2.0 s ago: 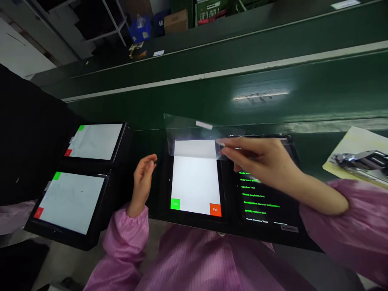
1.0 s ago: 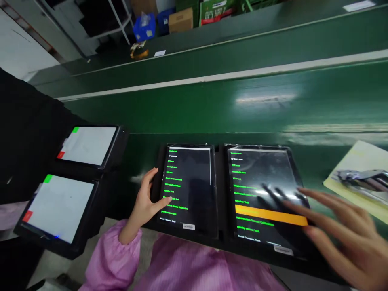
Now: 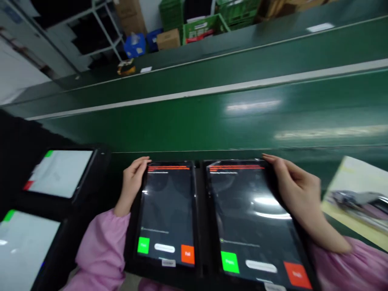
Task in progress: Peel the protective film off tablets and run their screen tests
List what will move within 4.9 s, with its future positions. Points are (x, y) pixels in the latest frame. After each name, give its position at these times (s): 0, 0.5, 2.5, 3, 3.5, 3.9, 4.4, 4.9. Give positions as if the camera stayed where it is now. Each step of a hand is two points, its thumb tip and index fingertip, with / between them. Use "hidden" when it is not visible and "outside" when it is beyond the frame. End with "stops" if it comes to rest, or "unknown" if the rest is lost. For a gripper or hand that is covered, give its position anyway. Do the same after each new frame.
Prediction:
left hand: (146, 160)/(149, 161) (146, 162)/(150, 162) (137, 235)/(130, 210) (158, 178)/(160, 167) (154, 179)/(157, 171) (153, 178)/(157, 172) (139, 170)/(141, 165) (149, 168)/(148, 162)

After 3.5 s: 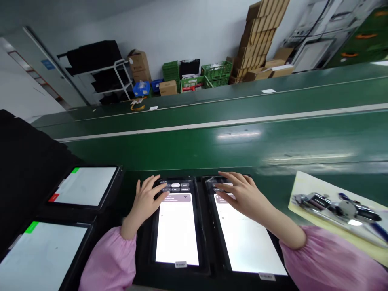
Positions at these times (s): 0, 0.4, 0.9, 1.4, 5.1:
black foam tray with two tablets: (205, 226) (205, 226) (205, 226) (206, 226) (232, 139)
black foam tray with two tablets: (65, 216) (65, 216) (65, 216) (65, 216) (159, 192)
left hand: (165, 191)/(167, 185) (164, 190)/(167, 186) (154, 182)/(154, 179) (161, 182)/(158, 178) unknown
right hand: (219, 189)/(214, 186) (220, 188)/(215, 188) (243, 175)/(240, 176) (255, 183)/(251, 168) (204, 147)/(194, 153)

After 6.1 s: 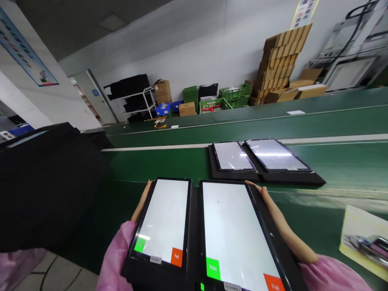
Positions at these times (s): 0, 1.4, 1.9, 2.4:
black foam tray with two tablets: (196, 226) hidden hidden (229, 246)
right hand: (263, 184)/(245, 180) outside outside outside

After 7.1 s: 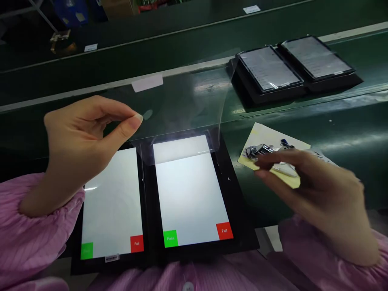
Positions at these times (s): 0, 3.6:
clear protective film with label: (179, 109) (176, 174)
clear protective film with label: (113, 202) (82, 203)
left hand: (143, 115)/(137, 117) (82, 162)/(92, 152)
right hand: (256, 169)/(259, 162) (121, 227)/(130, 231)

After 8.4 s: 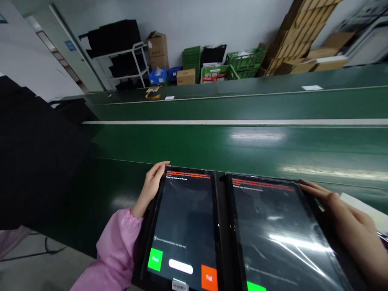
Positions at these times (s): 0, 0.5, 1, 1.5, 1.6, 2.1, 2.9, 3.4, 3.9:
black foam tray with two tablets: (227, 234) (228, 243) stops
left hand: (165, 164)/(169, 163) (157, 190)/(156, 176) (139, 247)/(137, 213) (149, 232)/(141, 195) (161, 204)/(160, 180) (166, 188)/(171, 182) (173, 183)/(176, 179) (164, 195)/(169, 180) (200, 195)/(206, 183)
right hand: (325, 190)/(296, 185) (361, 221)/(334, 204) unknown

